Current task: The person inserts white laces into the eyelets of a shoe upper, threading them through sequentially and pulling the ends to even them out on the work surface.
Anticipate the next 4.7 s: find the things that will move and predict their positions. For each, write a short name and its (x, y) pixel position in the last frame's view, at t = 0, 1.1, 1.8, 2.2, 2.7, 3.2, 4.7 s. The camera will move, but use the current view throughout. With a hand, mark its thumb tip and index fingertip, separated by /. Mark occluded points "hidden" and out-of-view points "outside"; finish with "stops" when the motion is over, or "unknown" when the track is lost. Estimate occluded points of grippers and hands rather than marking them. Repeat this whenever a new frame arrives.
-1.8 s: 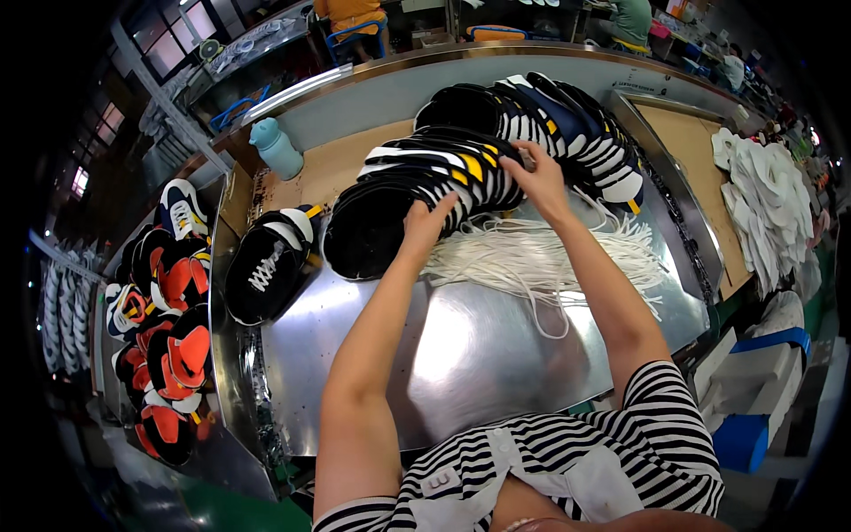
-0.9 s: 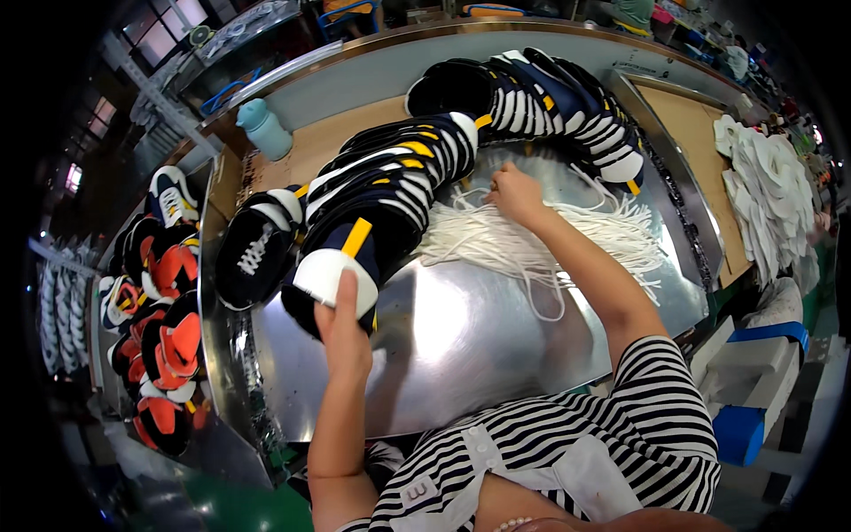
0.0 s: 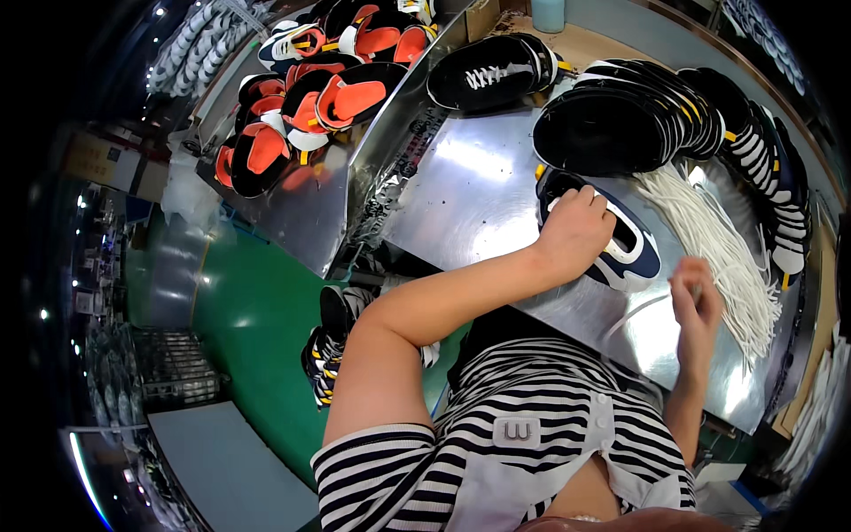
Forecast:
navy and white shoe upper: (605, 233) (627, 231) (626, 237) (614, 237) (594, 260) (606, 237) (625, 250)
white shoelace: (636, 317) (624, 290) (622, 290) (615, 289) (600, 312) (603, 298) (640, 273)
lacing awl with wrapped handle: hidden (652, 264) (655, 278) hidden hidden hidden (673, 248)
left hand: (605, 238)/(599, 225) (632, 237)/(636, 245) (632, 258)/(634, 251) (622, 252)/(622, 244) (618, 265)/(622, 255) (603, 243)/(597, 241) (625, 270)/(622, 255)
right hand: (676, 278)/(674, 279) (639, 250)/(652, 248) (650, 273)/(652, 273) (644, 270)/(649, 262) (622, 260)/(635, 251) (647, 249)/(660, 235) (655, 243)/(647, 237)

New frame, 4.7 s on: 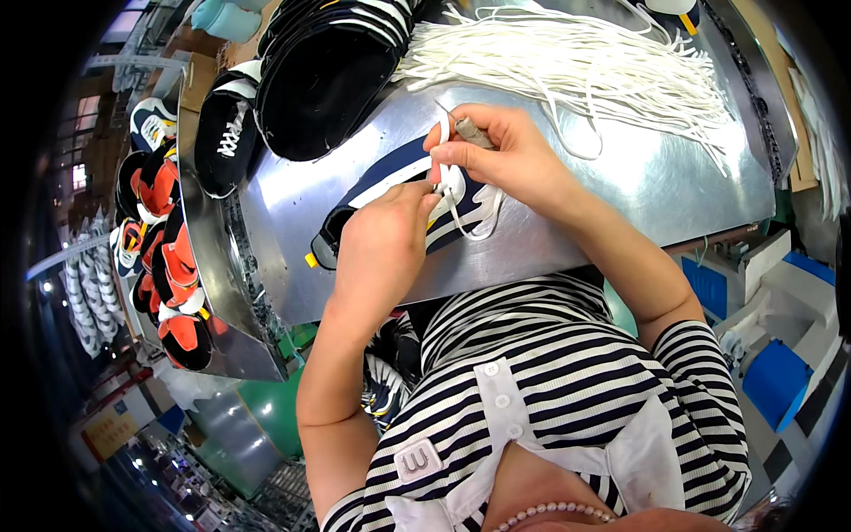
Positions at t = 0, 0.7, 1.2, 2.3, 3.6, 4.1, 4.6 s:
navy and white shoe upper: (406, 197) (414, 188) (421, 185) (392, 190) (419, 157) stops
white shoelace: (455, 193) (478, 187) (485, 174) (476, 240) (401, 173) (440, 179) (428, 187)
lacing awl with wrapped handle: (469, 130) hidden hidden (507, 134) (566, 108) (479, 123) (478, 145)
left hand: (434, 206)/(427, 188) (445, 188)/(435, 189) (452, 200)/(444, 192) (444, 211)/(452, 216) (359, 174)/(352, 166) (394, 162)/(394, 154) (363, 163)/(364, 157)
right hand: (435, 152)/(426, 151) (480, 193)/(496, 180) (480, 207)/(495, 194) (467, 167)/(483, 130) (527, 110)/(523, 96) (441, 143)/(440, 140) (571, 237)/(543, 212)

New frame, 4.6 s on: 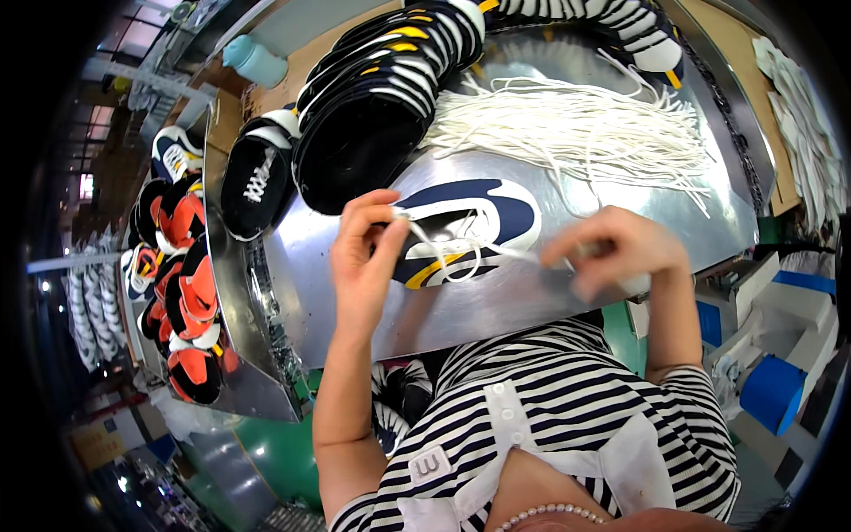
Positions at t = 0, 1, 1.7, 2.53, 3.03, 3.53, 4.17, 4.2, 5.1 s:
navy and white shoe upper: (455, 233) (455, 233) (455, 233) (455, 233) (455, 233) (433, 251) (443, 239) (442, 238) (446, 250)
white shoelace: (459, 249) (441, 226) (481, 236) (490, 240) (486, 244) (468, 243) (482, 265) stops
lacing awl with wrapped handle: (502, 214) (503, 264) (522, 226) (529, 218) (531, 219) (502, 212) (491, 240) (491, 240) (490, 195)
left hand: (402, 225)/(402, 219) (404, 231)/(424, 219) (451, 229)/(438, 226) (446, 216)/(452, 214) (435, 229)/(451, 222) (424, 238)/(427, 249) (459, 238)/(458, 231) (459, 238)/(458, 232) (456, 249)/(461, 251)
right hand: (577, 289)/(554, 269) (463, 272)/(456, 261) (490, 232)/(482, 236) (502, 222)/(499, 230) (506, 222)/(498, 227) (476, 217)/(474, 208) (475, 247)/(484, 225) (478, 248)/(486, 227) (493, 205)/(490, 193)

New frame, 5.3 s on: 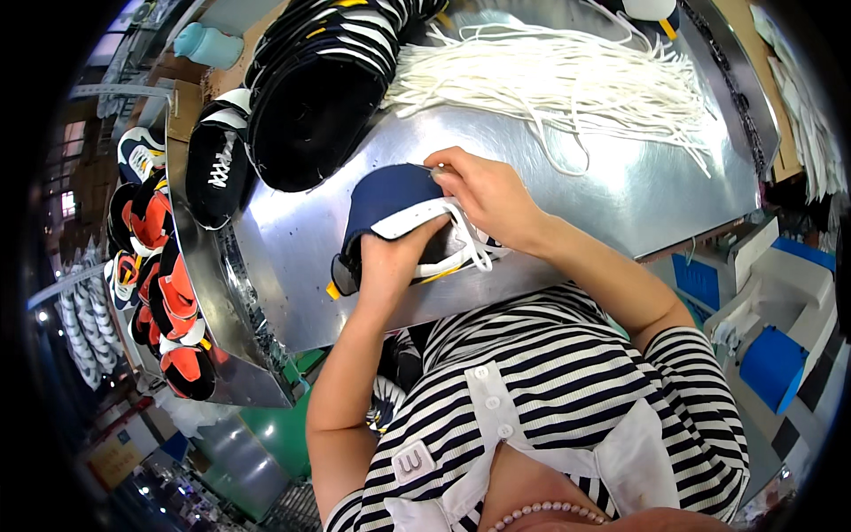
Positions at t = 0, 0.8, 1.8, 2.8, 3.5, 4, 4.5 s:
navy and white shoe upper: (415, 223) (414, 225) (422, 221) (423, 218) (424, 235) (430, 236) (429, 251)
white shoelace: (465, 242) (442, 224) (444, 226) (447, 213) (467, 241) (460, 270) (470, 259)
lacing awl with wrapped handle: (439, 169) (453, 153) (485, 232) (479, 245) (524, 220) (462, 233) (452, 209)
left hand: (445, 220)/(431, 197) (438, 255)/(412, 256) (440, 259)/(426, 243) (446, 248)/(427, 238) (450, 267)/(435, 258) (460, 279)/(446, 276) (437, 250)/(395, 220)
right hand: (440, 179)/(432, 162) (456, 162)/(448, 149) (456, 247)/(457, 242) (479, 250)/(483, 247) (490, 237)/(491, 218) (455, 257)/(441, 237) (433, 235)/(432, 231)

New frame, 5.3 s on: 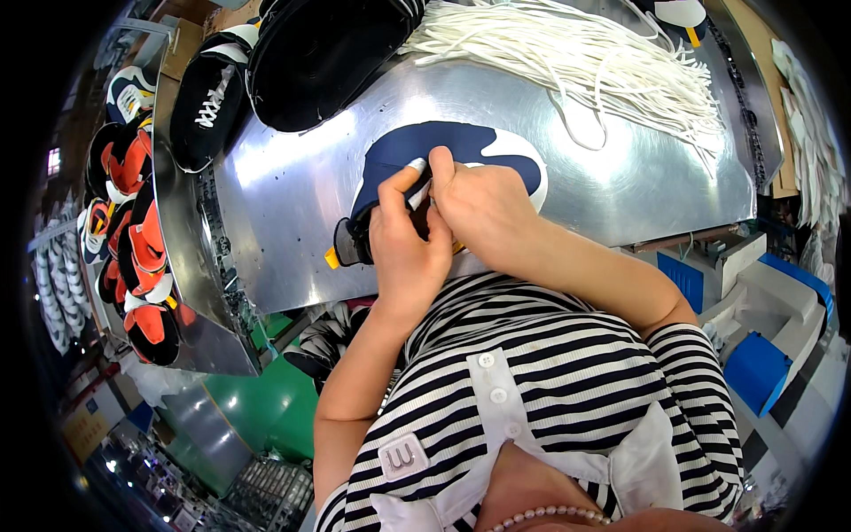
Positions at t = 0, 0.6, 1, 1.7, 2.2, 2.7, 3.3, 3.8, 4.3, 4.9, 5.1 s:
navy and white shoe upper: (439, 184) (461, 181) (458, 166) (440, 154) (452, 114) (449, 124) (433, 164) (449, 168) (433, 169) (481, 143) (466, 148)
white shoelace: (489, 208) (498, 202) (491, 180) (463, 155) (488, 138) (483, 146) (484, 162) (477, 158) hidden hidden hidden
lacing awl with wrapped handle: (500, 162) (526, 163) hidden hidden hidden (522, 185) (512, 143) (525, 208) hidden hidden hidden
left hand: (434, 206)/(412, 172) (454, 186)/(433, 151) (464, 245)/(445, 201) (435, 187)/(416, 143) (458, 153)/(449, 134) (469, 178)/(463, 155) (477, 205)/(465, 181) (479, 197)/(458, 187) (469, 211)/(446, 212) (456, 192)/(451, 169) (452, 189)/(446, 171)
right hand: (445, 206)/(450, 179) (529, 181)/(529, 162) (524, 203)/(534, 181) (484, 171)/(495, 156) (544, 191)/(533, 149) (487, 207)/(489, 201) (491, 156)/(488, 137) (516, 212)/(520, 199) (468, 208)/(471, 189) (467, 182)/(471, 161) (456, 178)/(459, 152)

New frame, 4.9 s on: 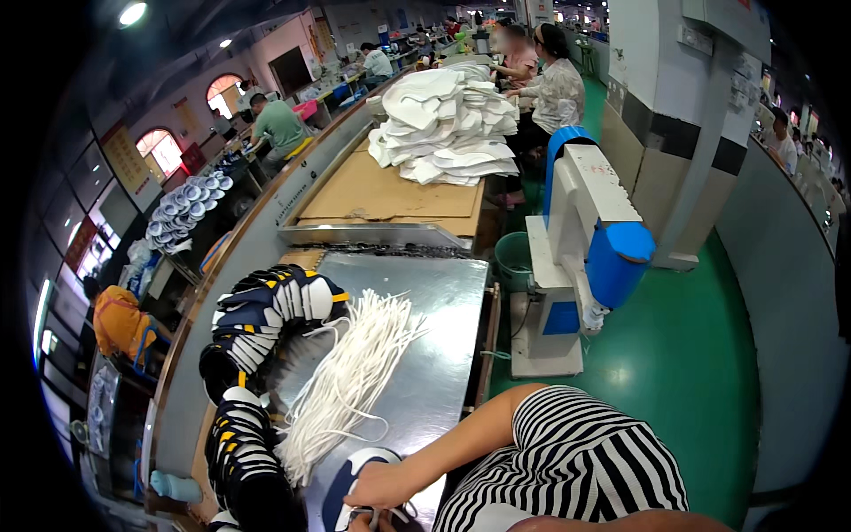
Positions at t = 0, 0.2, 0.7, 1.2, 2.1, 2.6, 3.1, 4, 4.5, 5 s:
navy and white shoe upper: (359, 489) (361, 496) (384, 506) (369, 509) (362, 518) (365, 521) (363, 518) (370, 511) (367, 507) (362, 503)
white shoelace: hidden hidden (400, 497) (389, 506) (371, 502) (377, 505) (378, 508) (385, 499) (376, 508) (369, 501)
lacing awl with wrapped handle: hidden hidden hidden hidden (365, 473) (352, 488) hidden hidden hidden (405, 496)
left hand: (384, 514)/(369, 510) (379, 516)/(368, 513) (408, 519)/(396, 522) (401, 514)/(393, 519) (371, 512)/(331, 516) (367, 506)/(343, 513) (371, 511)/(347, 513) (372, 507)/(345, 509) (370, 509)/(351, 501) (370, 518)/(344, 514)
right hand: (373, 510)/(363, 502) (377, 509)/(362, 500) (314, 441)/(303, 435) (398, 496)/(392, 492) (364, 493)/(360, 493) (352, 500)/(348, 494) (372, 500)/(367, 491) (363, 480)/(354, 476) (379, 502)/(367, 505) (404, 509)/(393, 510)

